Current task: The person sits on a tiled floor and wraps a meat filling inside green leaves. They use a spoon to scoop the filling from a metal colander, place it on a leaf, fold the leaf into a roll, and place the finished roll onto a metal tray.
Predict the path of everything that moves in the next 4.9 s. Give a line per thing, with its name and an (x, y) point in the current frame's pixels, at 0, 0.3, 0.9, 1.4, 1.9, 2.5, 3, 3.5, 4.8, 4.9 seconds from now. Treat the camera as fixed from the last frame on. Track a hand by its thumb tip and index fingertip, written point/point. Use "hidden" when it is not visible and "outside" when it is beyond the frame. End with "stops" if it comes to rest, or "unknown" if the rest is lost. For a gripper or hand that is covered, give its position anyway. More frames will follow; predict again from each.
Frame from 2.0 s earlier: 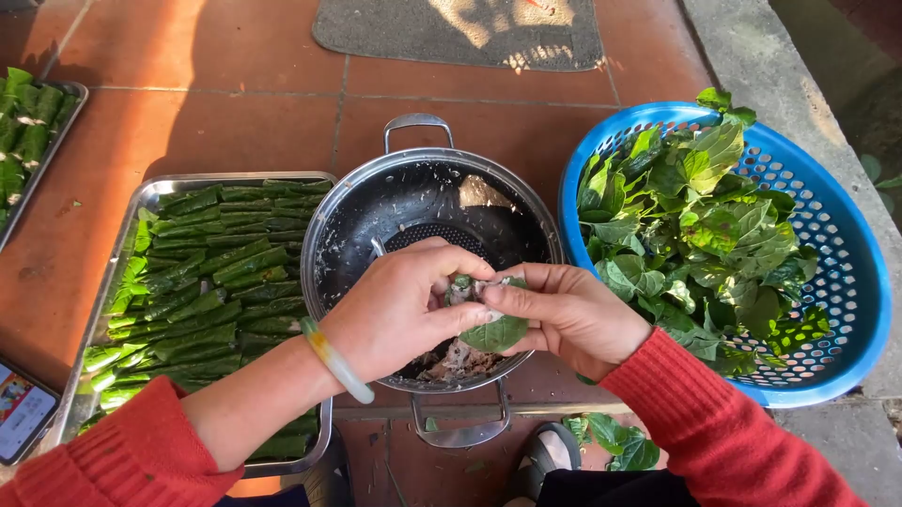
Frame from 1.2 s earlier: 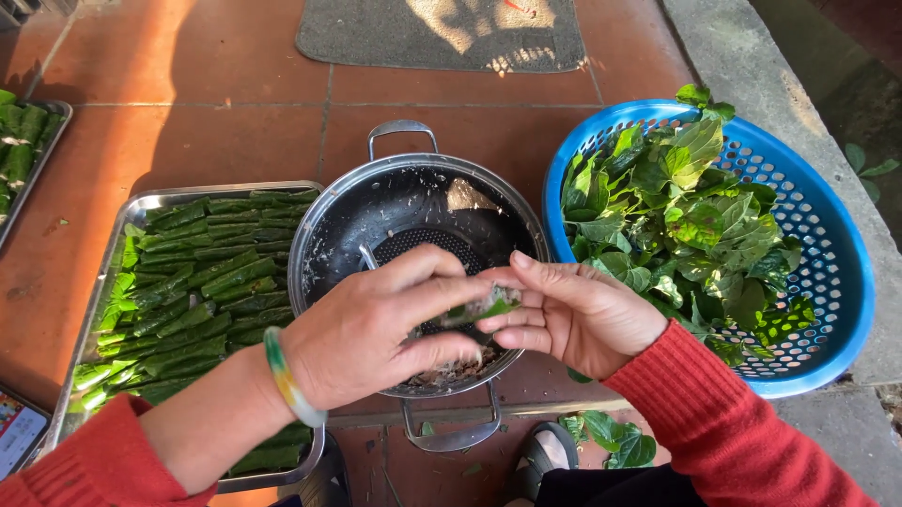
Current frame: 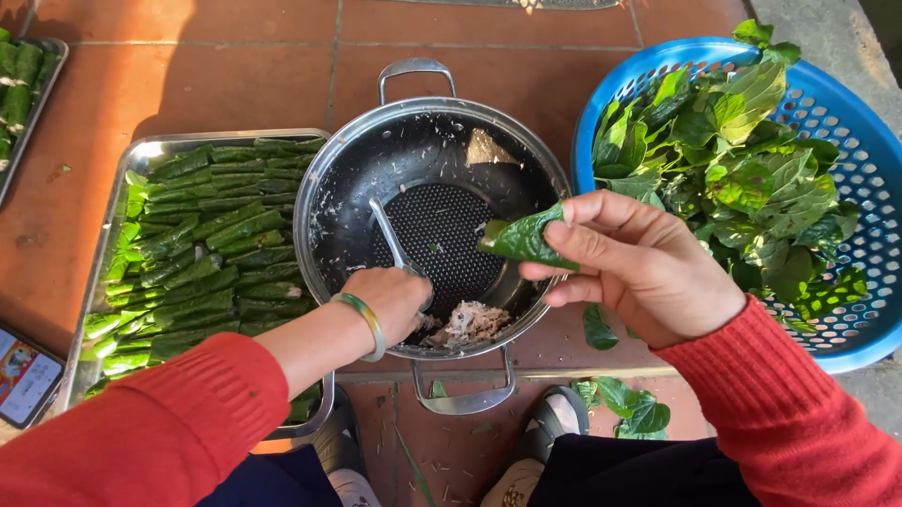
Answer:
green leaf wrap with filling: (530, 238) (533, 235) (508, 281) (531, 258) (517, 273) (493, 257) (214, 191) hidden hidden hidden
left hand: (411, 313)/(404, 312) (438, 289)/(451, 272) (503, 264)/(494, 264) (515, 260)/(518, 258) (509, 264)/(515, 263) (493, 261)/(493, 261) (202, 192)/(202, 195) (220, 205)/(221, 188) (653, 187)/(642, 192) (636, 180)/(614, 206)
right hand: (562, 239)/(560, 222) (564, 252)/(567, 227) (522, 298)/(524, 277) (537, 288)/(531, 228) (551, 261)/(527, 256) (526, 275)/(528, 256) (554, 230)/(547, 197) (727, 129)/(725, 132) (636, 213)/(633, 203) (618, 219)/(617, 217)

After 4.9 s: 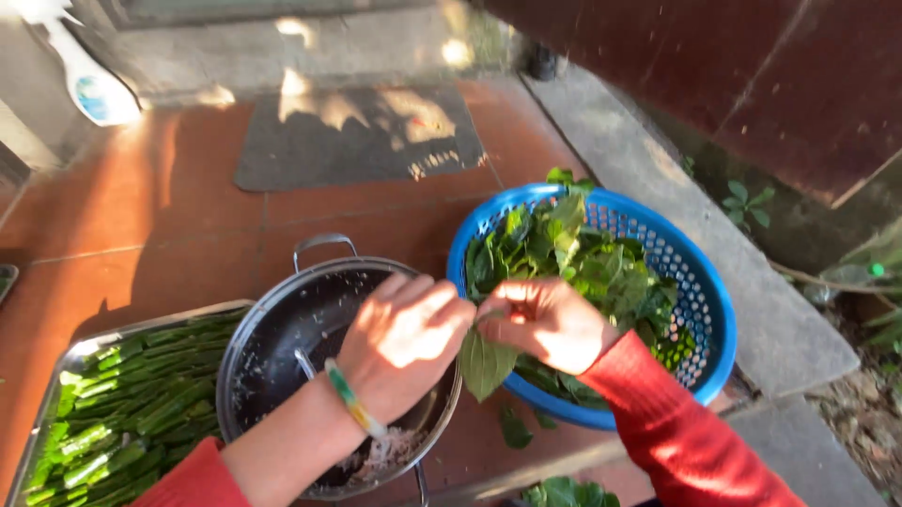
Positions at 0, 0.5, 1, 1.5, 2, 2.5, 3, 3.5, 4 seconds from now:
metal spoon: (306, 366) (306, 366) (328, 416) (331, 424) (374, 404) (399, 347) (411, 359) (380, 423) (316, 354)
pale green leaf wrap: (486, 356) (461, 328) (509, 308) (478, 501) (472, 490) (470, 495) outside outside (446, 432)
left hand: (463, 308)/(452, 329) (413, 315)/(397, 327) (302, 380)/(306, 388) (338, 410)/(326, 425) (371, 414)/(383, 405) (393, 350)/(407, 346) (407, 369)/(402, 381) (375, 408)/(381, 439) (295, 344)/(329, 343)
right hand: (482, 332)/(481, 330) (470, 302)/(467, 292) (514, 300)/(509, 278) (460, 485)/(457, 489) (455, 478)/(449, 481) (453, 487)/(442, 485) outside (446, 504)/(443, 494) (436, 422)/(431, 415)

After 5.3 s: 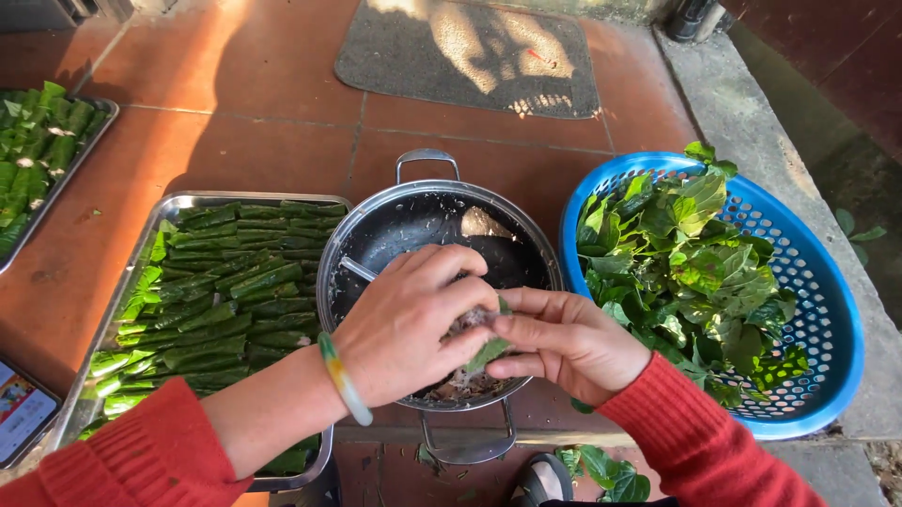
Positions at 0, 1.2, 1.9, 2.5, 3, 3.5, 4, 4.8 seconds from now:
pale green leaf wrap: (479, 339) (491, 327) (488, 304) (482, 322) (360, 199) hidden hidden hidden
left hand: (489, 326)/(485, 310) (482, 310)/(499, 310) (483, 314)/(480, 320) (483, 305)/(485, 315) (361, 203)/(369, 189) (261, 240)/(272, 228) (276, 239)/(276, 223) (541, 296)/(589, 261)
right hand: (501, 328)/(476, 305) (527, 294)/(490, 295) (504, 320)/(498, 301) (503, 331)/(505, 317) (521, 314)/(534, 244) (706, 212)/(707, 212) (662, 286)/(667, 275) (607, 261)/(592, 235)

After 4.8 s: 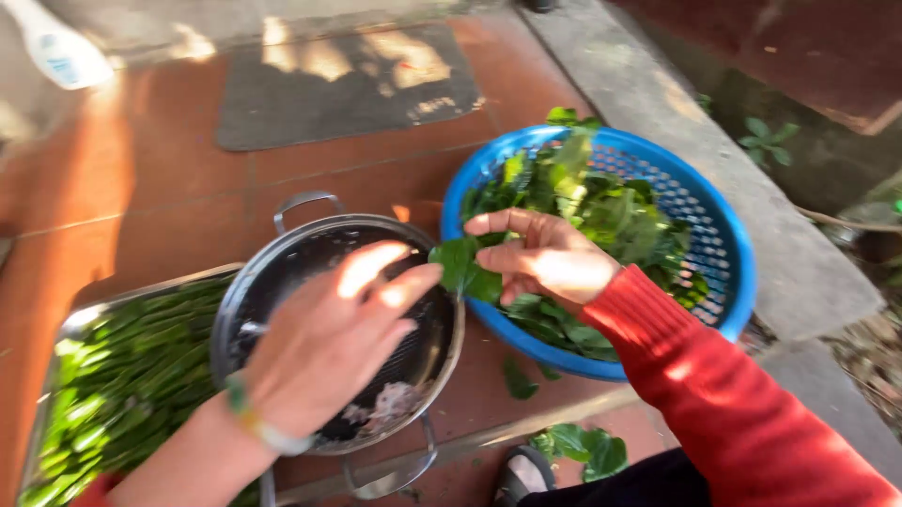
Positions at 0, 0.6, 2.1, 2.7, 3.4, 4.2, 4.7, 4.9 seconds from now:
metal spoon: (254, 330) (315, 340) (414, 370) (365, 371) (329, 404) (270, 340) (273, 338) (286, 390)
small green leaf wrap: (465, 268) (456, 313) (462, 433) (463, 440) (441, 434) (372, 321) (362, 335) (346, 340)
left hand: (404, 318)/(431, 272) (319, 298)/(308, 286) (412, 367)/(409, 375) (353, 343)/(378, 355) (326, 392)/(341, 390) (257, 390)/(272, 353) (262, 325)/(275, 324) (285, 354)/(275, 322)
right hand: (482, 258)/(470, 234) (454, 280)/(450, 278) (459, 428)/(460, 433) (459, 433)/(454, 428) (439, 425)/(447, 419) (391, 320)/(378, 303) (361, 333)/(365, 317) (338, 326)/(350, 323)

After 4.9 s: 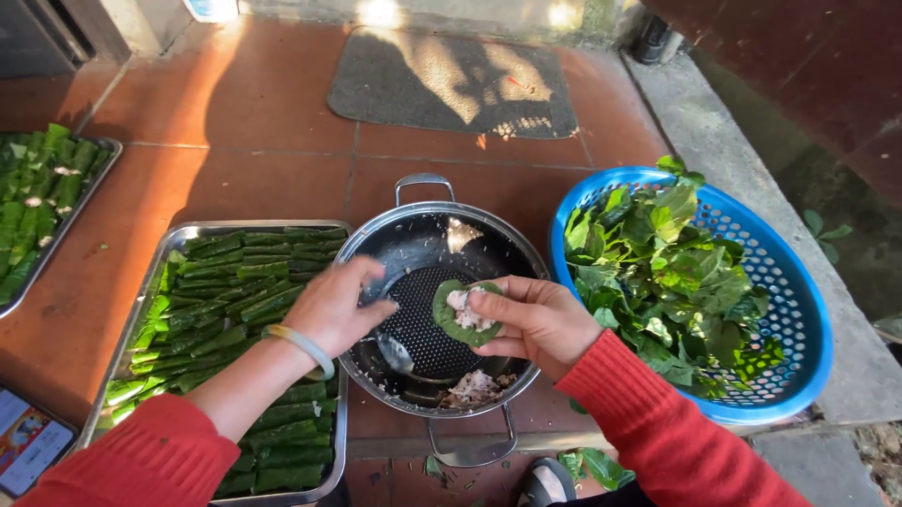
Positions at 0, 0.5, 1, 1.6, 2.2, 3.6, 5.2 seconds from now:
metal spoon: (385, 344) hidden hidden hidden hidden hidden (380, 326)
small green leaf wrap: (467, 311) (437, 311) (415, 309) (401, 312) (404, 281) (424, 295) hidden
left hand: (392, 311)/(383, 280) (430, 285)/(427, 291) (406, 290)/(411, 276) (401, 297)/(414, 272) (405, 284)/(405, 286) (412, 286)/(415, 281) (300, 277)/(309, 254)
right hand: (470, 297)/(467, 297) (449, 308)/(434, 293) (424, 297)/(407, 285) (425, 306)/(404, 278) (426, 292)/(412, 280) (443, 296)/(430, 285) (695, 276)/(694, 279)

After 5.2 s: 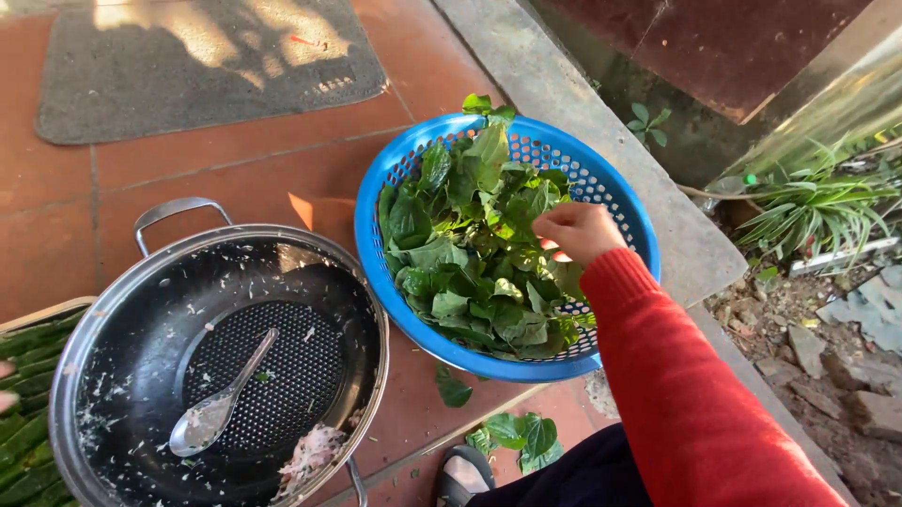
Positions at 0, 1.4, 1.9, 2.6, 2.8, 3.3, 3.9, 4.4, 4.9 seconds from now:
metal spoon: (225, 397) hidden hidden (278, 335) (263, 392) (321, 424) (256, 428) (259, 390) (274, 368)
broad green leaf: hidden (383, 384) (400, 369) (425, 366) (422, 435) (403, 458) (415, 454) (416, 395) (336, 374)
small dark green leaf: hidden hidden hidden (259, 446) (279, 435) (247, 462) outside stops
left hand: (69, 394)/(75, 358) (316, 381)/(313, 392) (345, 356)/(331, 378) (263, 369)/(258, 357) (240, 371)/(235, 393) (293, 429)/(298, 445) (213, 435)/(246, 435) (196, 392)/(234, 394) (217, 453)/(216, 428)
right hand: (536, 227)/(538, 227) (354, 343)/(353, 338) (362, 360)/(371, 339) (402, 377)/(396, 371) (407, 439)/(389, 422) (387, 471)/(380, 460) (400, 478)/(392, 457) (400, 386)/(399, 387) (319, 365)/(303, 344)

